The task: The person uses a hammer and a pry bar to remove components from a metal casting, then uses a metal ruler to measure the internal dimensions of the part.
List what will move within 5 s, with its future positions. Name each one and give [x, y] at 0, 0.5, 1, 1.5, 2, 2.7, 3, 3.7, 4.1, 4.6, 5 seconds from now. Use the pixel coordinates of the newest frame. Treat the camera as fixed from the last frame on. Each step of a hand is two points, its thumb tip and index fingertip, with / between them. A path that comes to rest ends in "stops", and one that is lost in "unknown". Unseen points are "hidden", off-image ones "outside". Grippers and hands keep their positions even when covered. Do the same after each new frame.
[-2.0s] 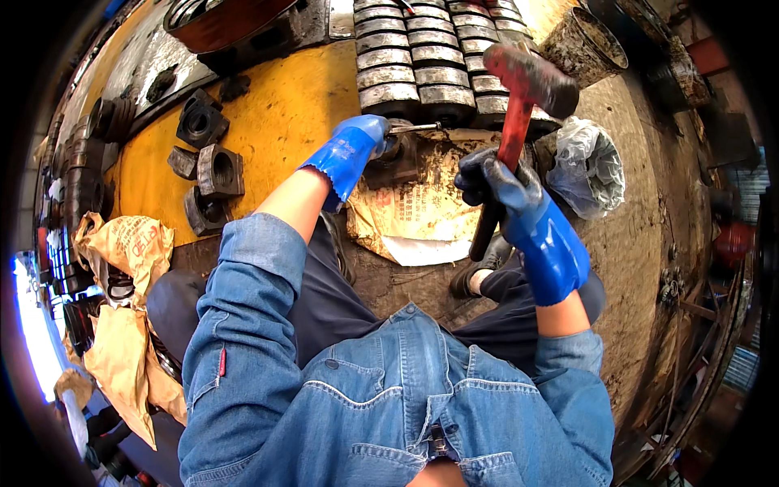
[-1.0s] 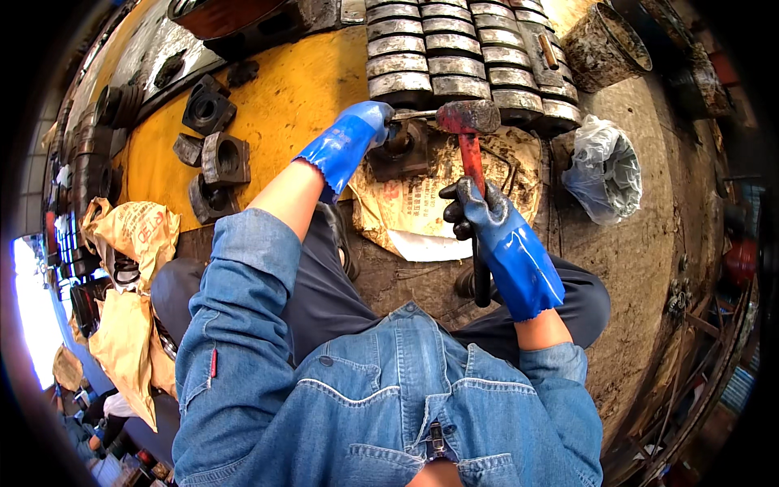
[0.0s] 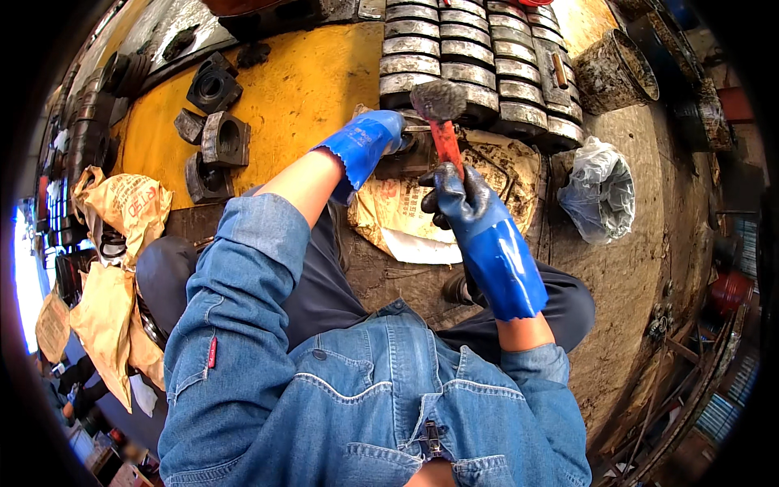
red-handled hammer: [449, 152] [445, 153] [448, 160] [455, 165] [443, 181] [455, 228] [441, 238] stops
thin metal pry rod: [416, 127] [412, 126] [414, 126] [413, 133] [414, 125] [415, 113] [422, 152] hidden hidden [507, 194] [497, 184]
flat metal ruler-like blade: hidden hidden hidden hidden hidden hidden hidden [445, 180] [430, 177] [454, 168] [443, 158]
left hand: [398, 143]/[396, 136] [397, 143]/[391, 135] [391, 145]/[391, 136] [389, 149]/[391, 138] [385, 158]/[384, 152] [386, 132]/[379, 133] [397, 157]/[396, 148] [370, 118]/[368, 110] [361, 114]/[358, 105] stops
right hand: [439, 169]/[429, 186] [453, 157]/[432, 176] [437, 174]/[432, 188] [446, 175]/[439, 190] [436, 188]/[429, 206] [452, 219]/[464, 222] [432, 164]/[443, 135] [473, 188]/[472, 192] [457, 183]/[457, 189] [476, 187]/[474, 185] [465, 177]/[464, 174]

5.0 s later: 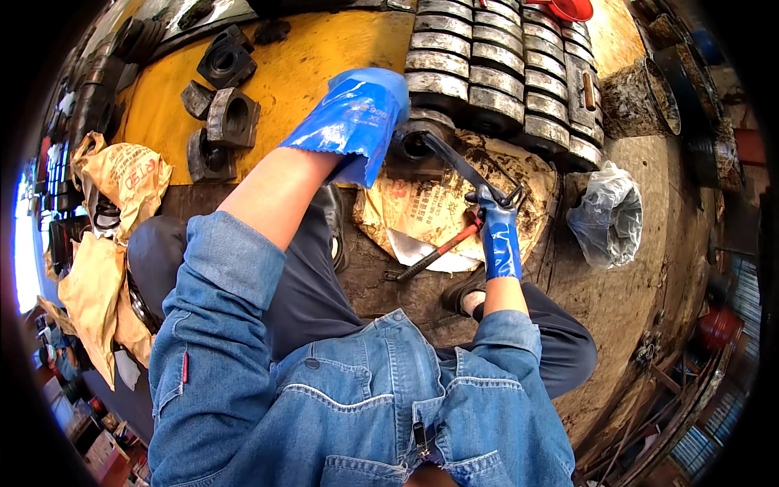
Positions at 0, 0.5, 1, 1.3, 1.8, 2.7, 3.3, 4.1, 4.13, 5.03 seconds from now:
thin metal pry rod: [511, 197] [493, 140] [431, 124] [489, 130] [489, 177] [428, 224] [600, 245] [593, 222] [589, 219] hidden
flat metal ruler-like blade: [459, 163] [450, 143] [419, 135] [452, 145] [425, 170] [425, 172] [614, 227] [542, 182] [537, 180] [437, 156]
bored metal casting block: [420, 144] [420, 144] [420, 144] [420, 144] [420, 144] [420, 144] [420, 144] [417, 146] [419, 145] [415, 173]
left hand: [389, 110]/[377, 103] [397, 109]/[390, 100] [388, 103]/[384, 95] [388, 104]/[383, 94] [388, 109]/[381, 100] [394, 109]/[382, 101] [383, 130]/[367, 115] [388, 127]/[390, 119] [388, 124]/[389, 121] [386, 168]/[387, 159]
right hand: [479, 185]/[478, 182] [469, 154]/[474, 152] [435, 142]/[443, 130] [477, 150]/[485, 141] [459, 181]/[460, 182] [454, 195]/[435, 202] [597, 239]/[598, 242] [573, 209]/[565, 210] [568, 205]/[559, 206] [467, 150]/[461, 156]

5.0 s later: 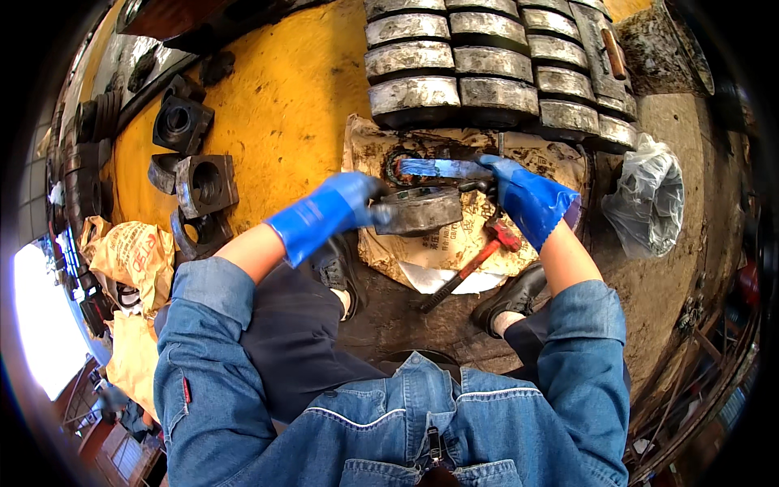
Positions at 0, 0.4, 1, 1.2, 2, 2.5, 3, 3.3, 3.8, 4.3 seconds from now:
thin metal pry rod: hidden hidden [554, 166] [608, 198] [614, 254] [605, 236] [603, 230] [557, 250] [496, 277] [504, 312]
flat metal ruler-like blade: [444, 168] [438, 171] [458, 123] [504, 120] [534, 167] [497, 175] [489, 176] [482, 197] [470, 198] [471, 217]
dark seal ring: [399, 167] [399, 167] [379, 91] [416, 69] [391, 61] [407, 60] [389, 74] [381, 81] [378, 87] [381, 139]
left hand: [383, 208]/[382, 192] [378, 180]/[375, 178] [345, 85]/[352, 74] [356, 115]/[356, 70] [406, 121]/[411, 109] [381, 114]/[386, 110] [371, 105]/[375, 104] [372, 95]/[374, 97] [372, 94]/[381, 97] [367, 130]/[379, 135]
right hand: [478, 155]/[473, 163] [465, 154]/[462, 157] [527, 138]/[502, 149] [591, 161]/[545, 157] [606, 221]/[576, 211] [576, 220]/[548, 195] [559, 229]/[545, 217] [519, 261]/[517, 237] [501, 275]/[508, 231] [529, 282]/[518, 262]

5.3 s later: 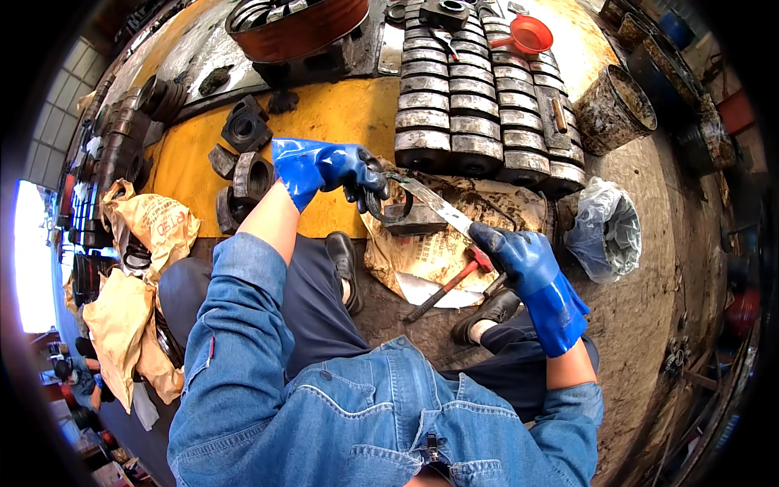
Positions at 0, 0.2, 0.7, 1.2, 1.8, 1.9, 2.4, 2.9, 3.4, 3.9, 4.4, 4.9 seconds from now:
thin metal pry rod: [495, 285] [494, 285] [478, 256] [503, 212] [544, 209] [543, 212] [585, 230] [619, 246] [645, 261] [565, 201] [547, 198] [549, 206]
flat metal ruler-like blade: [436, 203] [435, 204] [437, 172] [486, 169] [492, 162] [490, 164] [553, 189] [601, 271] [612, 204] [498, 160] [491, 148] [501, 153]
dark seal ring: [388, 197] [391, 201] [420, 148] [436, 144] [436, 131] [435, 130] [441, 133] [449, 146] [454, 119] [442, 115] [453, 119] [463, 121]
left hand: [385, 183]/[384, 192] [386, 186]/[387, 196] [412, 149]/[414, 153] [424, 147]/[421, 146] [424, 140]/[427, 136] [424, 139]/[427, 135] [432, 142]/[437, 136] [423, 148]/[440, 142] [438, 124]/[445, 120] [424, 122]/[445, 135] [434, 142]/[433, 120] [441, 137]/[446, 129]
right hand: [500, 250]/[478, 229] [498, 247]/[477, 227] [486, 228]/[473, 199] [493, 207]/[493, 178] [512, 192]/[503, 190] [513, 194]/[506, 192] [582, 206]/[572, 207] [600, 301]/[601, 297] [639, 237]/[627, 234] [549, 188]/[539, 186] [540, 173]/[521, 172] [543, 176]/[532, 179]

